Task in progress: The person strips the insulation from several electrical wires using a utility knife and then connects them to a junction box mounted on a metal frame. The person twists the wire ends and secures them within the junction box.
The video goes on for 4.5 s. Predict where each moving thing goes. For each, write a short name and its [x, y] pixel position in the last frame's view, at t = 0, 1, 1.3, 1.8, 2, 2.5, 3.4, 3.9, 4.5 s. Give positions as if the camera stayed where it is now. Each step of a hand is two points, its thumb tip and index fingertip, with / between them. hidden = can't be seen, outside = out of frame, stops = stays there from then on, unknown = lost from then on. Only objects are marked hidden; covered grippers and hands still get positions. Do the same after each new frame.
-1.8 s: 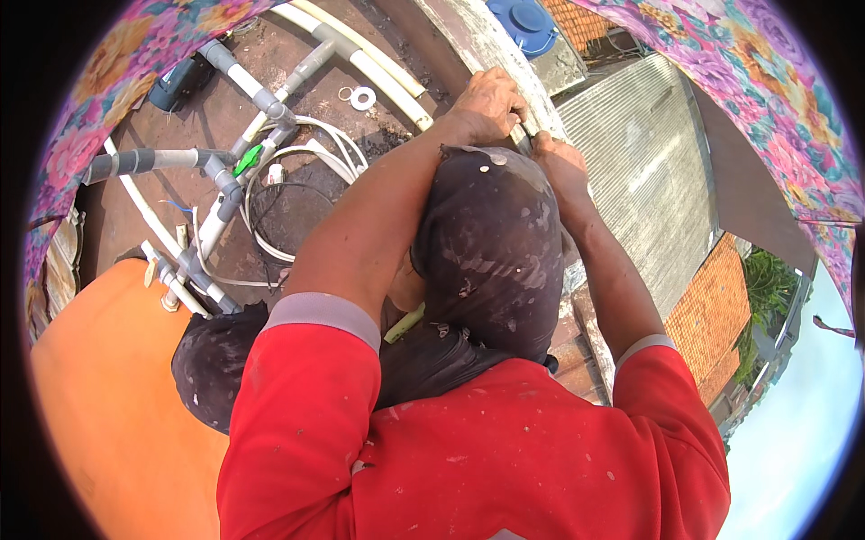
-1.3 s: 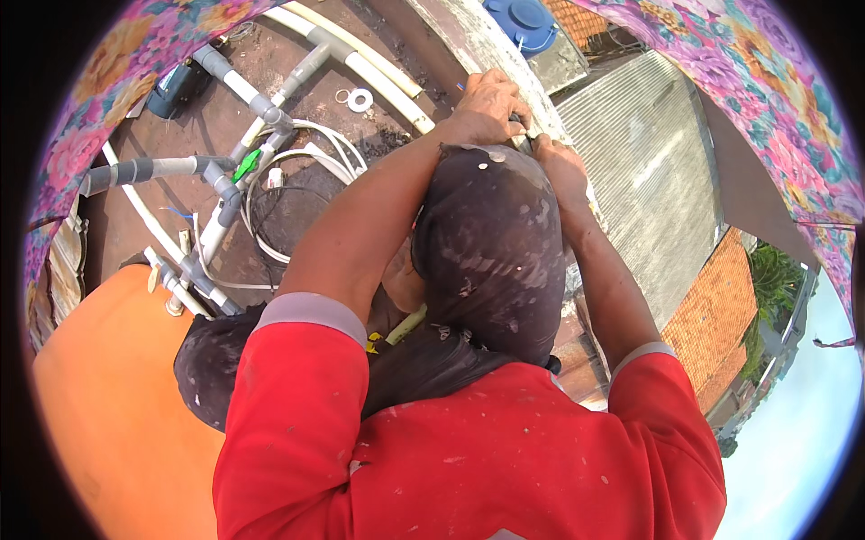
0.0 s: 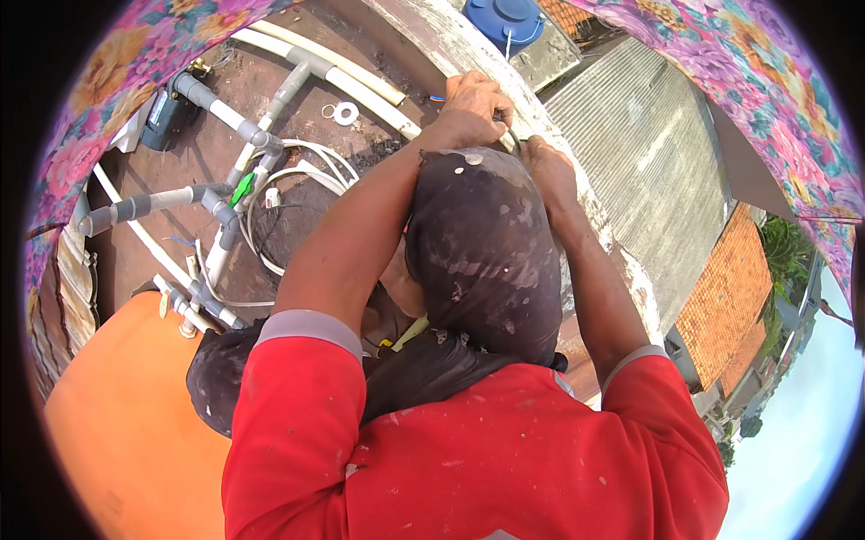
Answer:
short black cable with blue and red wires: [497, 117] [498, 123] [498, 117] [498, 119] [450, 100] [448, 98] [448, 98] [462, 82] [481, 124]
orange and black utility knife: [518, 143] [516, 146] [513, 138] [514, 140] hidden hidden hidden hidden [642, 177]
left hand: [501, 125]/[504, 122] [503, 131]/[504, 129] [502, 128]/[504, 125] [503, 128]/[505, 126] [511, 137]/[512, 135] [512, 136]/[513, 133] [509, 132]/[510, 130] [454, 89]/[448, 91] [466, 127]/[458, 129]
right hand: [522, 146]/[530, 155] [527, 153]/[529, 157] [524, 152]/[528, 156] [526, 148]/[528, 150] [525, 147]/[529, 150] [525, 154]/[529, 153] [521, 159]/[528, 165] [519, 116]/[534, 120] [521, 146]/[524, 141]

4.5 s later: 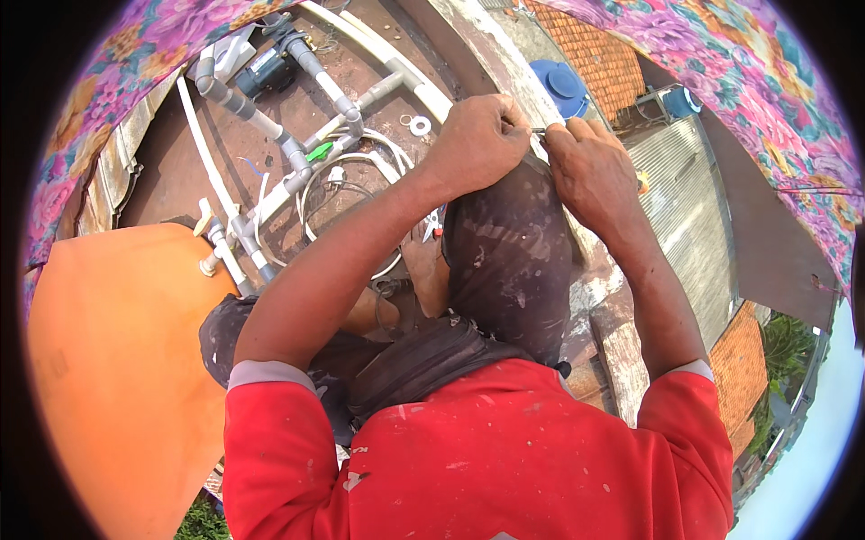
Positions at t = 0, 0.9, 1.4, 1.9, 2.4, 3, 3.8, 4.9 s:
short black cable with blue and red wires: [535, 131] [533, 130] [527, 152] [533, 149] [531, 152] [533, 152] [513, 126] [287, 222]
orange and black utility knife: [639, 180] [638, 171] [619, 171] [606, 172] [605, 177] [602, 184] [537, 131] [357, 241]
left hand: [526, 129]/[519, 132] [524, 129]/[519, 129] [519, 148]/[515, 150] [523, 144]/[519, 145] [524, 144]/[520, 147] [524, 143]/[522, 149] [510, 127]/[509, 128] [289, 241]/[299, 237]
right hand: [559, 150]/[561, 148] [558, 146]/[558, 145] [543, 159]/[549, 159] [545, 154]/[549, 153] [545, 158]/[547, 158] [545, 162]/[549, 161] [511, 130]/[515, 139] [295, 212]/[304, 210]

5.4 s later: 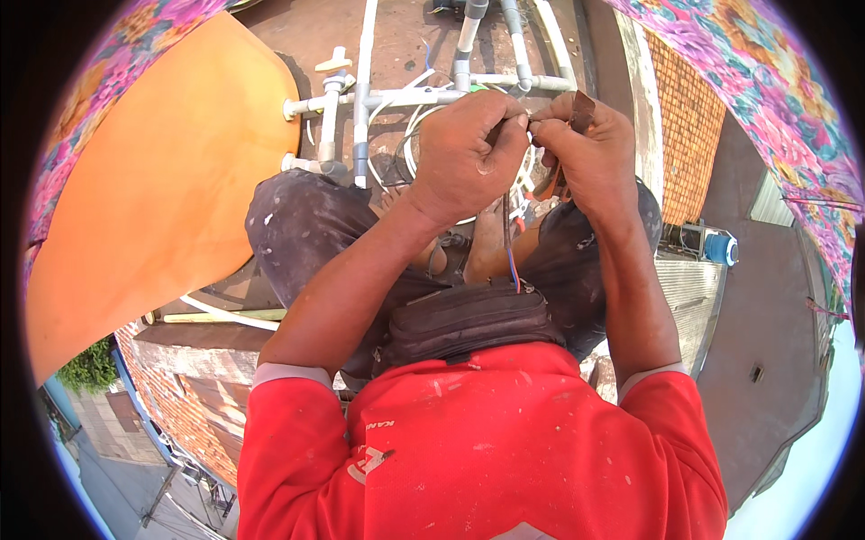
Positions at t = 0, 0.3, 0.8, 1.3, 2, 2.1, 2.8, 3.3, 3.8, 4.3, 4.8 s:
short black cable with blue and red wires: [507, 202] [500, 215] [484, 238] [493, 233] [505, 197] [516, 197] [538, 134] [547, 115] [542, 113] [560, 162] [573, 160]
orange and black utility knife: [560, 165] [556, 168] [575, 139] [557, 185] [561, 190] [560, 191] [551, 196] [550, 179] [555, 166] [559, 153] [575, 143]
left hand: [518, 123]/[515, 120] [516, 126]/[516, 127] [521, 129]/[517, 131] [521, 128]/[514, 134] [540, 136]/[539, 135] [540, 132]/[540, 134] [539, 139]/[536, 132] [511, 102]/[518, 111] [531, 122]/[533, 138] [540, 129]/[548, 136] [556, 117]/[564, 136]
right hand: [538, 124]/[541, 131] [538, 130]/[539, 133] [544, 130]/[541, 128] [542, 134]/[537, 133] [555, 132]/[548, 138] [554, 133]/[548, 139] [555, 132]/[549, 133] [573, 119]/[563, 119] [555, 108]/[548, 107] [566, 79]/[554, 97] [561, 79]/[557, 90]

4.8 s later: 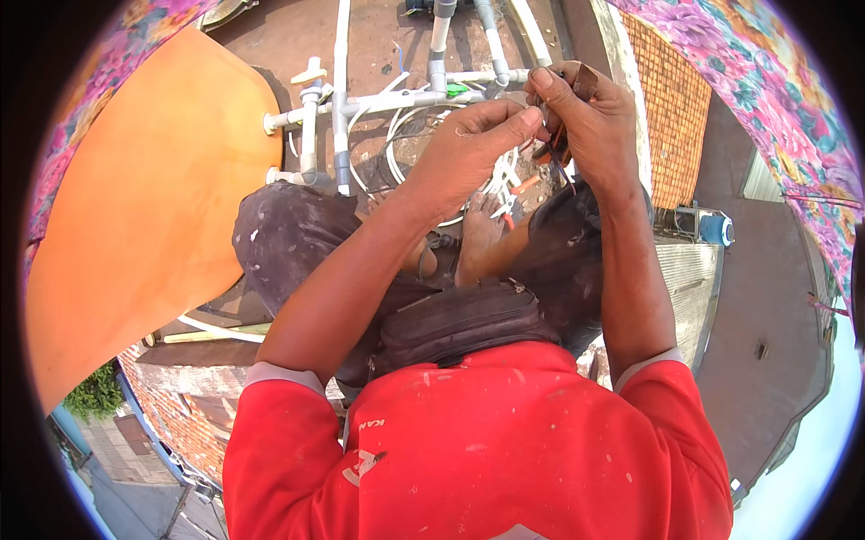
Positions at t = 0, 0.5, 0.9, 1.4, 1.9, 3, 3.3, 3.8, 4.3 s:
short black cable with blue and red wires: [556, 155] [535, 126] [519, 109] [533, 110] [530, 115] [512, 109] [504, 101] [504, 96] [501, 112]
orange and black utility knife: [557, 138] [600, 142] [627, 148] [563, 162] [566, 188] [555, 182] [541, 167] [550, 172] [533, 163]
left hand: [534, 111]/[545, 130] [524, 133]/[528, 147] [512, 123]/[514, 135] [523, 122]/[526, 131] [522, 129]/[523, 131] [497, 112]/[502, 126] [503, 116]/[494, 118] [489, 94]/[492, 100] [488, 98]/[505, 111]
right hand: [537, 71]/[534, 82] [572, 117]/[590, 95] [603, 117]/[608, 84] [558, 156]/[550, 114] [559, 145]/[535, 109] [541, 142]/[518, 106] [537, 124]/[513, 97] [552, 127]/[517, 96] [519, 138]/[513, 101]

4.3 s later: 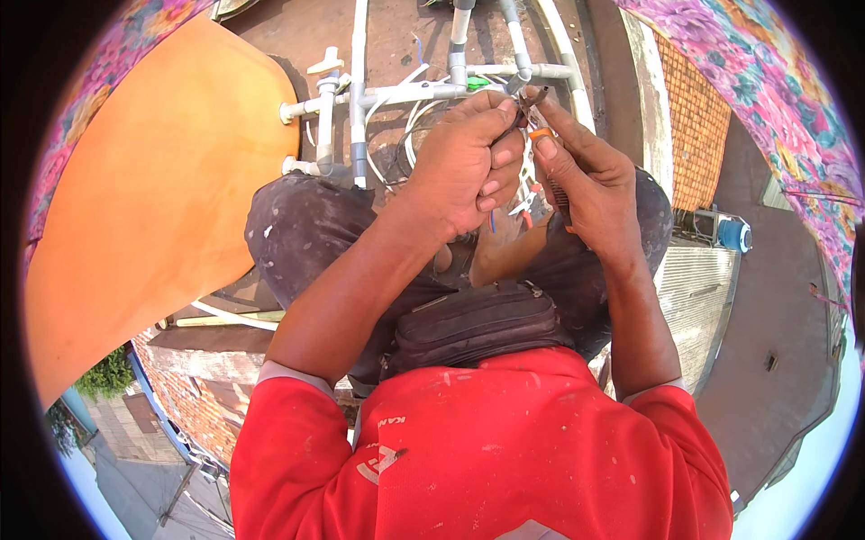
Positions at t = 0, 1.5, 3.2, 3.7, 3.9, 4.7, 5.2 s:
short black cable with blue and red wires: [520, 115] [531, 126] [494, 123] [492, 114] [489, 114] [496, 120] [497, 124]
orange and black utility knife: [551, 169] [579, 136] [550, 198] [544, 194] [546, 194] [540, 195] [572, 135]
left hand: [507, 99]/[525, 113] [521, 129]/[530, 133] [506, 127]/[511, 135] [499, 123]/[510, 141] [503, 120]/[510, 130] [506, 121]/[510, 134] [505, 126]/[512, 139]
right hand: [538, 143]/[533, 103] [541, 107]/[541, 114] [541, 157]/[522, 124] [535, 148]/[518, 123] [536, 145]/[518, 123] [535, 141]/[516, 121] [535, 126]/[541, 109]

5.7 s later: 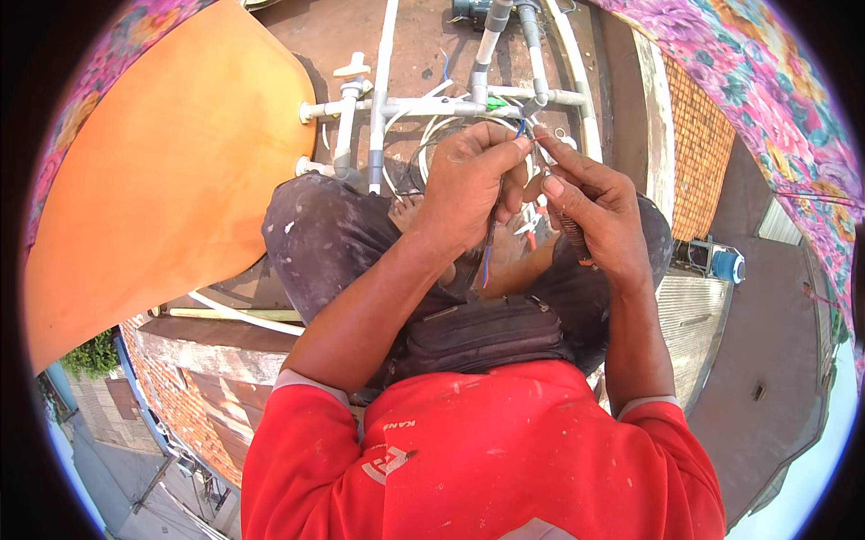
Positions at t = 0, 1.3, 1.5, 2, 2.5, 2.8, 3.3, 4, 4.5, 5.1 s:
short black cable with blue and red wires: [497, 196] [532, 150] [533, 146] [525, 146] [472, 183] [476, 184] [475, 190] [483, 185] [491, 200] [473, 203]
orange and black utility knife: [570, 223] [567, 182] [563, 169] [601, 184] [576, 197] hidden hidden hidden hidden hidden
orange-handled scissors: [531, 225] [531, 225] [531, 225] [531, 225] [531, 225] [536, 227] [590, 145] [568, 197] [523, 159] [518, 151]
left hand: [522, 139]/[526, 148] [535, 157]/[533, 169] [535, 153]/[535, 162] [534, 152]/[530, 161] [492, 126]/[494, 128] [487, 128]/[490, 130] [481, 118]/[483, 123] [482, 107]/[481, 109] [490, 115]/[493, 119] [491, 112]/[492, 104]
right hand: [549, 179]/[541, 135] [547, 169]/[550, 151] [538, 160]/[554, 144] [572, 132]/[569, 143] [574, 203]/[582, 203] [561, 255]/[570, 249] [584, 165]/[595, 167] [565, 158]/[550, 132] [528, 160]/[563, 146] [522, 163]/[549, 162]

